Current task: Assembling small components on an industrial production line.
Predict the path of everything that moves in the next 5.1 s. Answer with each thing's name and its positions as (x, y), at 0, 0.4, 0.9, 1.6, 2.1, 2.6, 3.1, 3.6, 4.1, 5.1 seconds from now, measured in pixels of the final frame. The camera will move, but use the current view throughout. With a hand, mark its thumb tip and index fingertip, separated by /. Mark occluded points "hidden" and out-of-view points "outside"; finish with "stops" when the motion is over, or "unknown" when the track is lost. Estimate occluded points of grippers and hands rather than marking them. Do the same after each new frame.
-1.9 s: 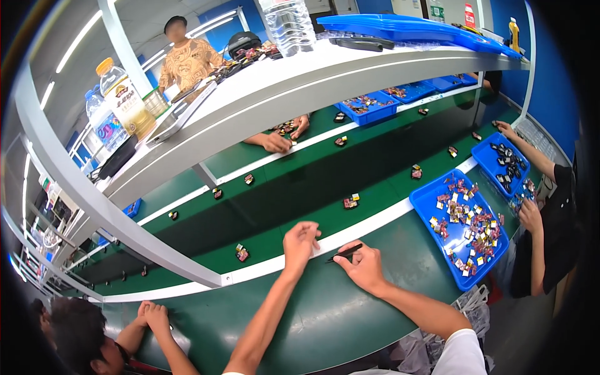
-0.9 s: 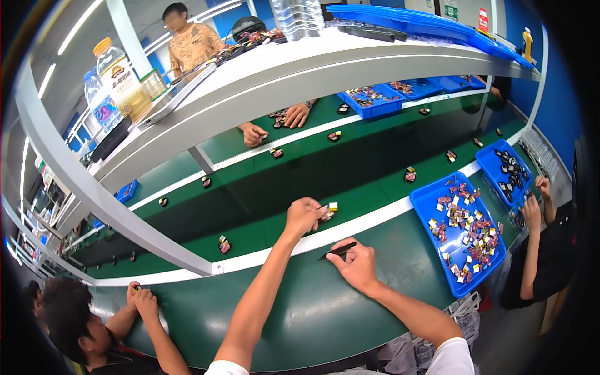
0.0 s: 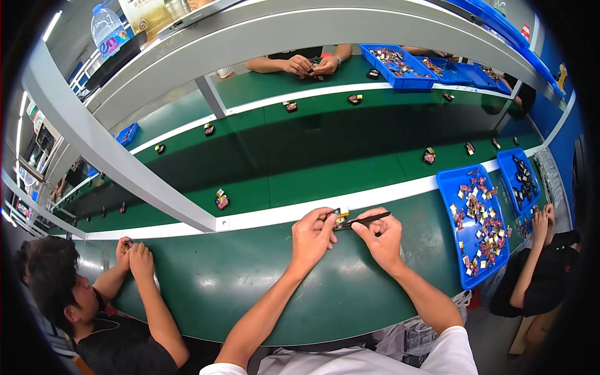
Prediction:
black tweezers: (366, 220) (366, 218) (366, 218) (365, 218) (369, 221) (368, 224) (367, 224) (363, 227) (362, 232) (358, 223)
right hand: (354, 224)/(360, 218) (355, 224)/(359, 217) (356, 223)/(361, 216) (356, 224)/(360, 218) (356, 225)/(361, 219) (354, 227)/(359, 223) (354, 229)/(360, 225) (354, 232)/(359, 225) (350, 233)/(353, 230) (349, 227)/(354, 225)

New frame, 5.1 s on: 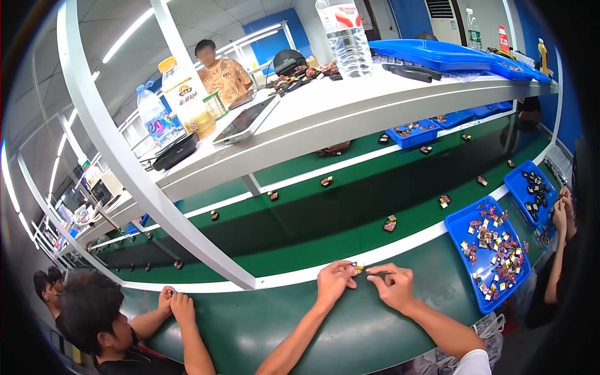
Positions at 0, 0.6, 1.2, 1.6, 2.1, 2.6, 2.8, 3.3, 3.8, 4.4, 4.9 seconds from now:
black tweezers: (378, 273) (373, 270) (377, 268) (392, 263) (397, 256) (398, 256) (398, 256) (400, 257) (392, 256) stops
small black component with circuit board and battery: (355, 269) (317, 227) (292, 241) stops
small black component with circuit board and battery: (444, 201) (444, 201) (444, 201) (444, 201) (444, 201) (444, 201) (444, 201) (444, 201) (444, 201) (409, 219) (374, 234)
left hand: (352, 268)/(351, 264) (313, 225)/(307, 224) (358, 250)/(356, 253) (377, 260)/(376, 259) (381, 261)/(381, 257) (380, 262)/(378, 260) (381, 261)/(378, 260) (375, 258)/(374, 256) (383, 219)/(384, 218) (395, 214)/(401, 213) (362, 232)/(361, 234)
right hand: (370, 278)/(374, 275) (369, 273)/(373, 267) (370, 272)/(374, 267) (381, 268)/(387, 264) (391, 259)/(397, 254) (392, 261)/(396, 256) (391, 260)/(396, 256) (389, 261)/(395, 257) (382, 262)/(389, 258) stops

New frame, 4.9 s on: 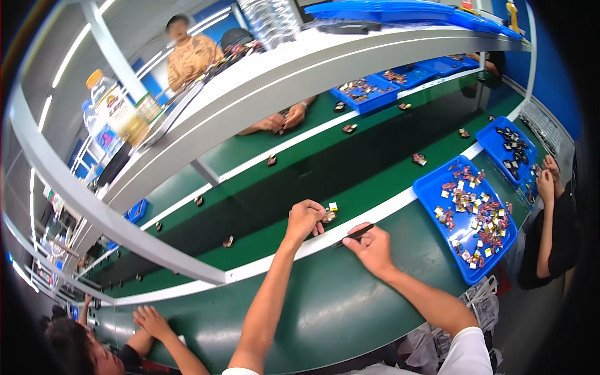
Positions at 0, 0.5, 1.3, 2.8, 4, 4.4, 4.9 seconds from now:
black tweezers: (356, 233) (354, 243) (354, 242) (352, 248) (354, 242) stops
small black component with circuit board and battery: (328, 214) (320, 252) stops
left hand: (324, 209)/(323, 211) (323, 249)/(322, 244) (328, 251)/(328, 244) (331, 251)/(331, 244) (328, 251)/(327, 241) stops
right hand: (346, 239)/(352, 234) (344, 249)/(348, 243) (344, 249)/(348, 243) (343, 254)/(347, 250) (346, 249)/(349, 242) stops

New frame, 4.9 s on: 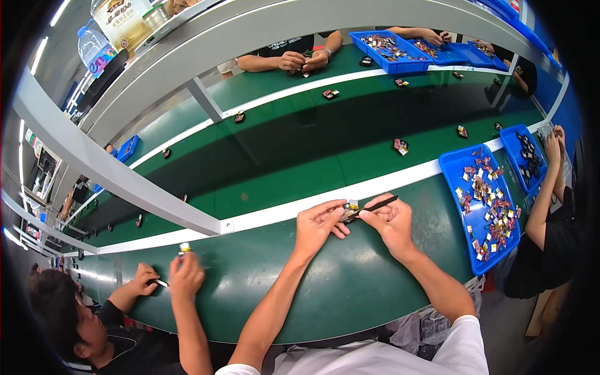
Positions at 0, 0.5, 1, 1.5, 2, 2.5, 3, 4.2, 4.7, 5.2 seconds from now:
black tweezers: (375, 206) (375, 209) (374, 211) (374, 212) (373, 213) (371, 218) (369, 225) (368, 206) stops
small black component with circuit board and battery: (349, 211) (342, 210) (342, 210) (338, 210) (335, 208) (337, 206) (344, 208) (300, 178) (247, 190) (247, 190)
left hand: (341, 209)/(345, 201) (342, 210)/(346, 202) (341, 210)/(346, 202) (340, 209)/(345, 202) (337, 207)/(342, 200) (340, 209)/(344, 202) (343, 214)/(345, 203) (281, 172)/(274, 168) (344, 215)/(344, 208) (347, 217)/(344, 211)
right hand: (363, 212)/(367, 205) (362, 214)/(367, 209) (360, 216)/(364, 211) (359, 217)/(364, 213) (360, 218)/(365, 211) (358, 221)/(361, 217) (357, 225)/(359, 223) (361, 208)/(368, 210) (363, 211)/(368, 208) (360, 215)/(366, 212)

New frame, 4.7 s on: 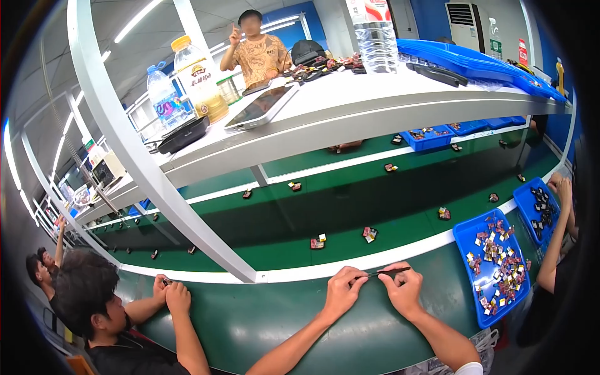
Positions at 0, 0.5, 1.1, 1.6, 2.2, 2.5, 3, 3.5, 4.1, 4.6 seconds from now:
right hand: (382, 275)/(387, 272) (380, 278)/(385, 276) (379, 279)/(384, 276) (379, 280)/(384, 278) (379, 279)/(386, 280) (379, 280)/(385, 280) (380, 280)/(386, 283) (380, 281)/(385, 283) (379, 280)/(386, 282) (379, 277)/(394, 287)

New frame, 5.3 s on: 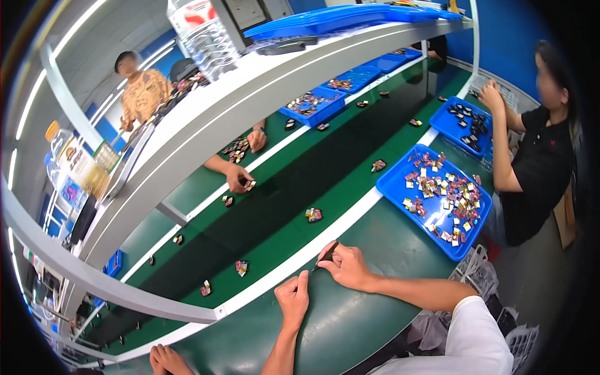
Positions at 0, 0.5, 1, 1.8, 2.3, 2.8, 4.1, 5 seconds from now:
black tweezers: (325, 257) (324, 256) (327, 254) (336, 233) (335, 234) (336, 233) (332, 258) (334, 252)
small black component with circuit board and battery: (313, 215) (313, 215) (313, 215) (296, 231) (289, 233) (286, 242) (289, 279) (291, 279)
left hand: (305, 273)/(303, 290) (305, 270)/(301, 286) (292, 271)/(299, 280) (294, 230)/(293, 237) (285, 225)/(286, 232) (286, 231)/(286, 237) (306, 269)/(304, 264) (309, 270)/(308, 263)
right hand: (321, 263)/(324, 256) (320, 263)/(324, 255) (320, 262)/(324, 256) (328, 241)/(333, 234) (327, 242)/(332, 235) (330, 240)/(334, 234) (326, 266)/(327, 258) (329, 263)/(329, 256)

